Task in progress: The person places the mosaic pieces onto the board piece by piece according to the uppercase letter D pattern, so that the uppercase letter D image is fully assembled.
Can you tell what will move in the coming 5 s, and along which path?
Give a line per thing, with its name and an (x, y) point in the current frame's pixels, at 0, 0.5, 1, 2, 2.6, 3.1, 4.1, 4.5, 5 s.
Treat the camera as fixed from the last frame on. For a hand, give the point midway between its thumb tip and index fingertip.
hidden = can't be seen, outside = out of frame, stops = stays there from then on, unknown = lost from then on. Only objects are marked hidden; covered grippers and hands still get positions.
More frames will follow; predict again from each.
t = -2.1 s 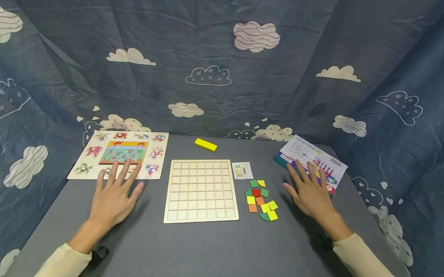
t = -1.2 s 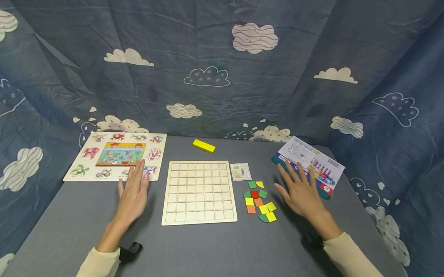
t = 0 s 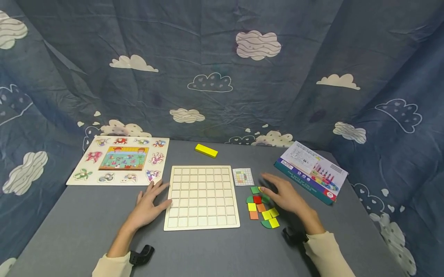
green square mosaic tile: (255, 190) (255, 190) (255, 190) (255, 189) (255, 189) (255, 190) (256, 184) (251, 179) (244, 176)
right hand: (266, 181) (264, 185) (263, 185) (261, 188) (262, 189) (262, 189) (263, 184) (258, 180) (252, 178)

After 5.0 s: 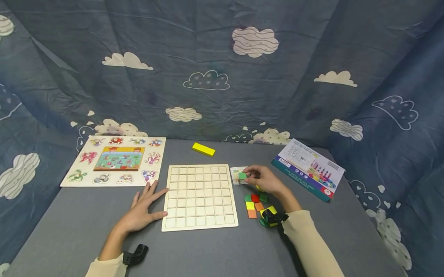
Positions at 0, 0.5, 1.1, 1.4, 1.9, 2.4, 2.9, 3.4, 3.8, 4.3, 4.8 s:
green square mosaic tile: (242, 175) (231, 175) (212, 176) (204, 176) (195, 174) (185, 176) stops
right hand: (250, 176) (238, 175) (220, 175) (212, 175) (203, 174) (194, 176) (191, 176) (191, 176) (191, 177) (192, 177) (207, 174)

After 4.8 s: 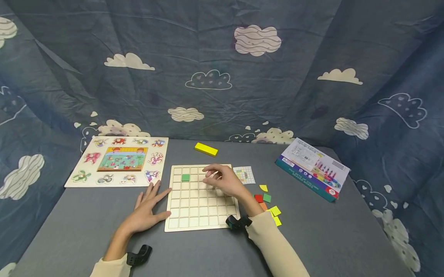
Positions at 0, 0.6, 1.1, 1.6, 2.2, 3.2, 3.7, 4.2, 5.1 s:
green square mosaic tile: (267, 198) (267, 198) (267, 198) (267, 198) (267, 197) (267, 197) (266, 192) (250, 188) (209, 179)
right hand: (210, 175) (239, 182) (267, 184) (272, 193) (271, 197) (272, 197) (270, 193) (256, 190) (215, 180)

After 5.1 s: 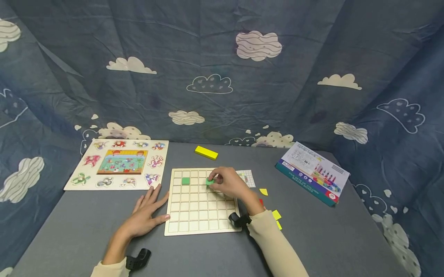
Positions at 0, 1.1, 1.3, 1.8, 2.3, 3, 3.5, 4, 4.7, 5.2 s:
green square mosaic tile: (210, 182) (194, 181) stops
right hand: (216, 183) (201, 182) (201, 182) (201, 182) (201, 182) (204, 181) (213, 186) (234, 192) (264, 197) (278, 208)

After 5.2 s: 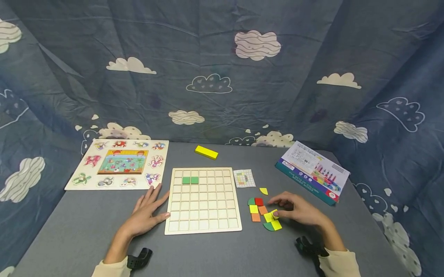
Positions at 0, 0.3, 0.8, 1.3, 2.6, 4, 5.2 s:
yellow square mosaic tile: (275, 215) (275, 215) (276, 214) (276, 215) (276, 214) (271, 205) (250, 190)
right hand: (278, 207) (280, 210) (281, 212) (280, 213) (279, 213) (276, 204) (256, 191)

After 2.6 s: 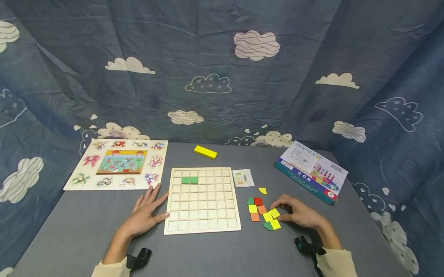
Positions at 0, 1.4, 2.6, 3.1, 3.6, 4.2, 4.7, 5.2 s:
yellow square mosaic tile: (275, 213) (270, 204) (249, 190) (235, 183) (217, 181) (206, 180) (203, 180) (203, 180)
right hand: (278, 213) (275, 204) (255, 191) (240, 185) (223, 181) (212, 180) stops

